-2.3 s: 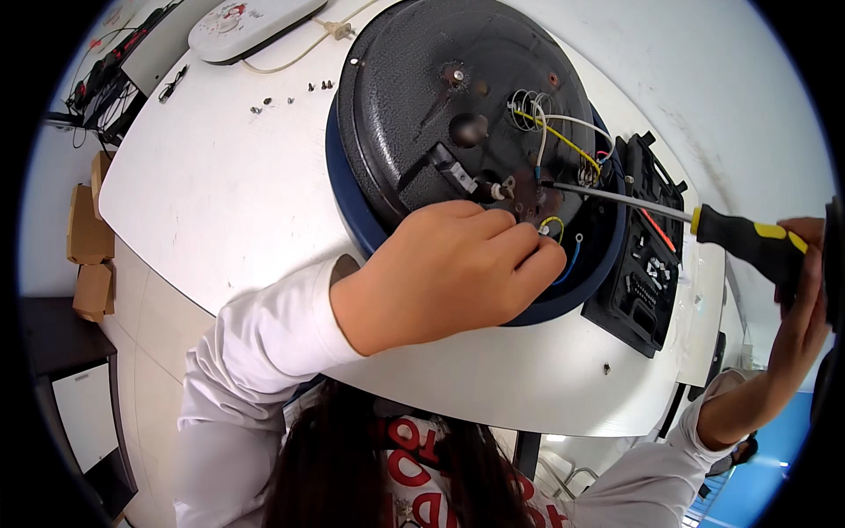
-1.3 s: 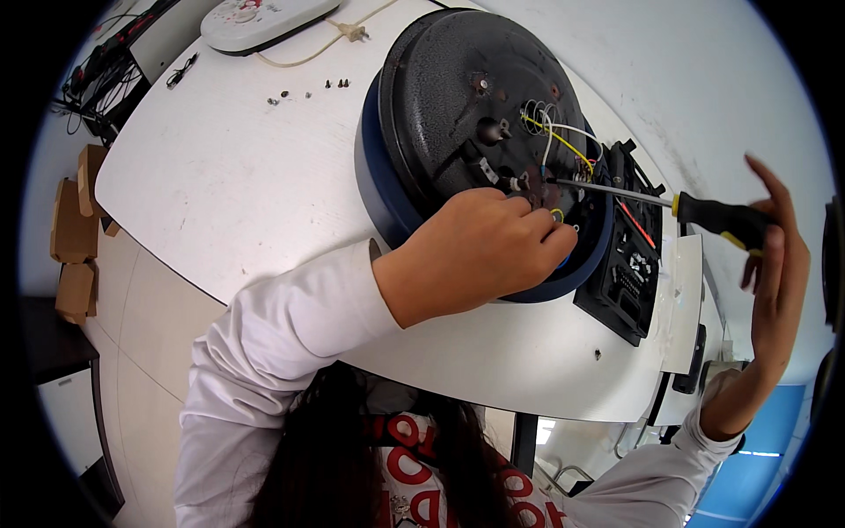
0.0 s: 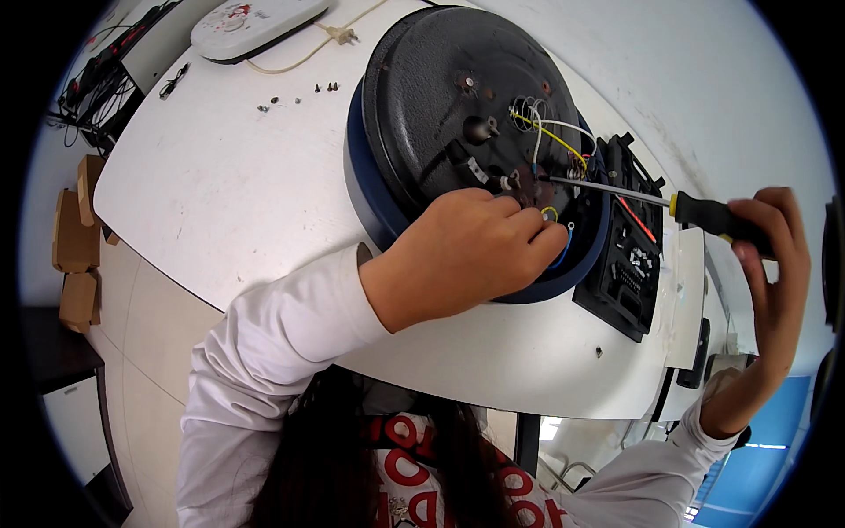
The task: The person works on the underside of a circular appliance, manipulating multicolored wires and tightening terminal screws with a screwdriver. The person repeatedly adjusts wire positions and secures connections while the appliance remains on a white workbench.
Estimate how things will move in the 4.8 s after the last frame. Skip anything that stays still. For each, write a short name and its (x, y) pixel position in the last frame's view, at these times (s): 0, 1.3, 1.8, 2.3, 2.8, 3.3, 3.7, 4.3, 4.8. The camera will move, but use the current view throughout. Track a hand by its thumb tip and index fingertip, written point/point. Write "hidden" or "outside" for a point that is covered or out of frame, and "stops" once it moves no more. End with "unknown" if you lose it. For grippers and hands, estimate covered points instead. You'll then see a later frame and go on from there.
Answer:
right hand: (743, 230)/(736, 220) (743, 233)/(736, 194) (748, 231)/(731, 192) (746, 236)/(740, 179) (749, 261)/(741, 201) (736, 272)/(749, 203) (730, 260)/(751, 193) (737, 263)/(770, 192) (736, 250)/(761, 174)

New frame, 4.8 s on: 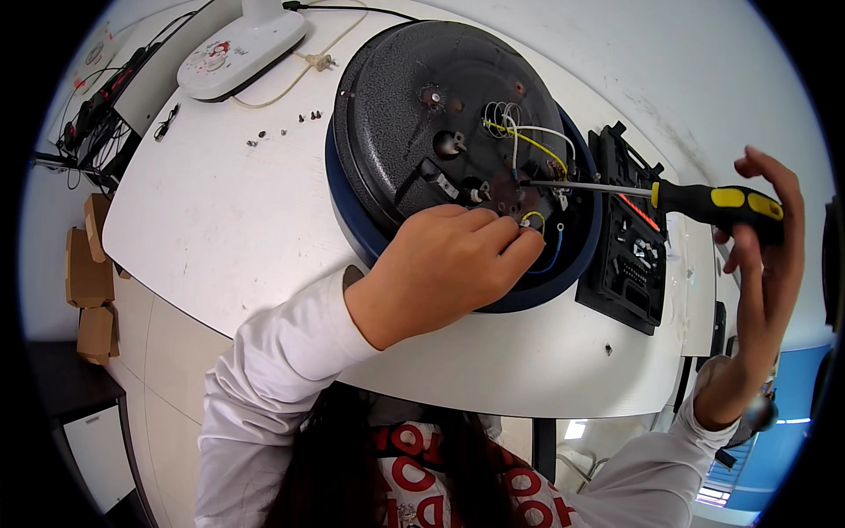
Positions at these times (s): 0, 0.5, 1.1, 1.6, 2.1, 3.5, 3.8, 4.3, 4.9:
black and yellow screwdriver: (663, 197) (666, 190) (662, 194) (667, 195) (669, 187) (642, 253) (605, 284) (608, 263) (604, 264)
white wire with blue terminal: (515, 143) (515, 143) (515, 143) (515, 143) (515, 143) (515, 143) (515, 143) (526, 146) (533, 151)
left hand: (503, 255)/(514, 239) (503, 255)/(516, 239) (503, 254)/(516, 239) (502, 254)/(516, 238) (503, 254)/(516, 238) (504, 253)/(516, 239) (503, 255)/(517, 240) (504, 237)/(519, 224) (505, 155)/(501, 147)
right hand: (735, 234)/(753, 149) (748, 224)/(767, 145) (746, 229)/(758, 138) (731, 220)/(746, 141) (738, 211)/(761, 141) (598, 199)/(599, 185) (532, 189)/(540, 180) (543, 185)/(544, 175) (542, 175)/(537, 175)

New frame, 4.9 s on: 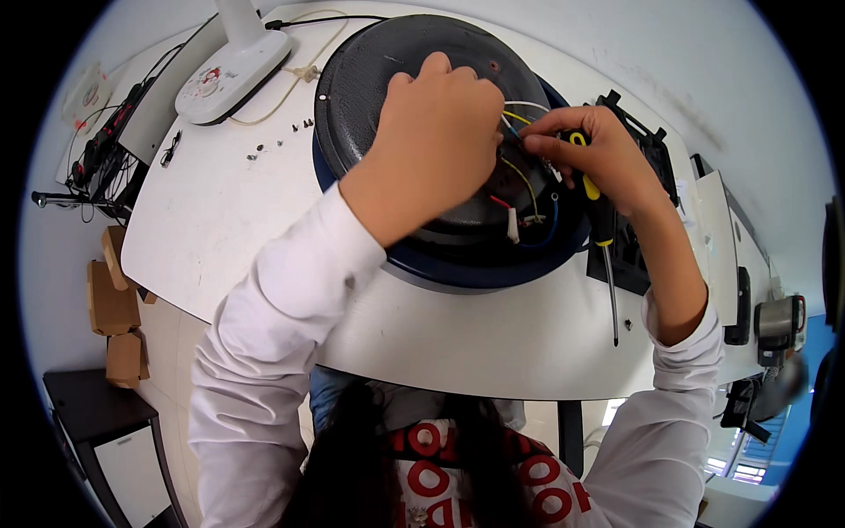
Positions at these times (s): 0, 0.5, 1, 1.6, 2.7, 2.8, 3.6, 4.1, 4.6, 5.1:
black and yellow screwdriver: (603, 230) (585, 230) (586, 232) (588, 235) (588, 227) (586, 226) (597, 227) (599, 228) (596, 231) (592, 239)
white wire with blue terminal: (508, 123) (507, 124) (513, 122) (503, 122) (508, 117) (508, 118) (497, 127) (494, 122) (495, 121) (489, 118)
left hand: (486, 133)/(480, 126) (486, 119)/(466, 119) (496, 126)/(483, 138) (495, 120)/(515, 143) (491, 131)/(515, 155) (489, 135)/(514, 154) (351, 110)/(410, 93) (320, 129)/(386, 103) (326, 279)/(372, 262) (323, 293)/(366, 246)
right hand: (525, 147)/(523, 148) (512, 136)/(510, 136) (514, 134)/(515, 138) (514, 139)/(523, 142) (508, 157)/(519, 151) (508, 157)/(519, 152) (520, 160)/(526, 155) (523, 159)/(528, 155) (533, 165)/(534, 156) (537, 166)/(536, 154)

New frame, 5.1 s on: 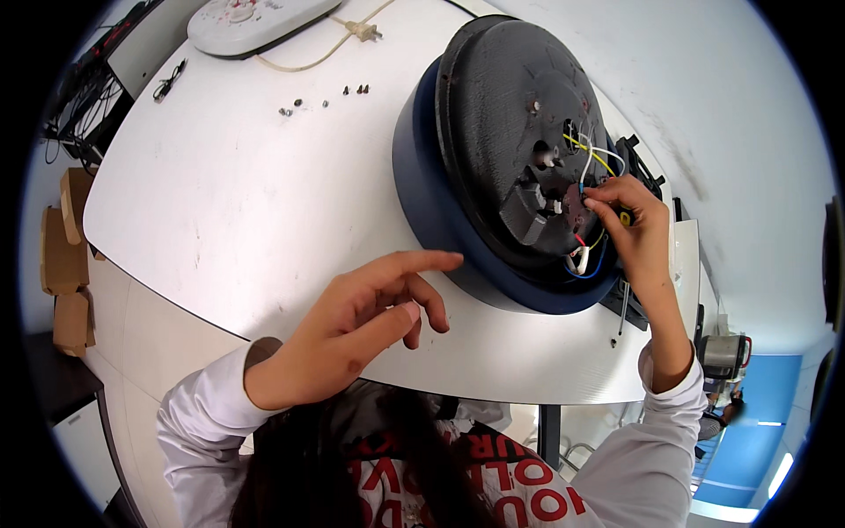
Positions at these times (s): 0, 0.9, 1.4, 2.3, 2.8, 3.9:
black and yellow screwdriver: (626, 279) (619, 228) (613, 222) stops
left hand: (412, 311)/(453, 260) (426, 146)/(433, 154) (442, 74)/(398, 120) (444, 26)/(490, 67) (452, 32)/(490, 56) (450, 12)/(502, 59)

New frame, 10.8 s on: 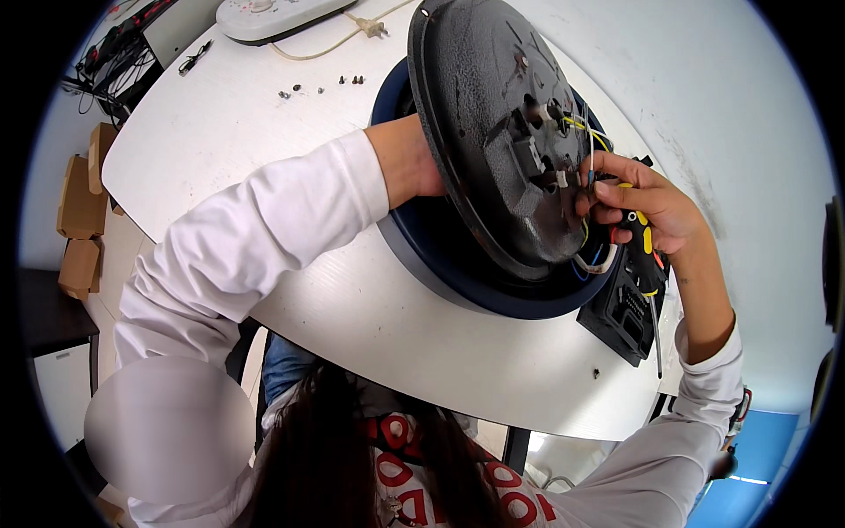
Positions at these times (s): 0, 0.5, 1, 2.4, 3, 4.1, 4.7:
black and yellow screwdriver: (647, 275) (647, 280) (640, 272) (645, 265) (629, 277) (625, 296) (621, 300)
right hand: (599, 188)/(586, 178) (594, 188)/(590, 181) (587, 191)/(585, 182) (584, 188)/(589, 184) (589, 194)/(588, 192) (576, 191)/(588, 193) (589, 195)/(600, 198)

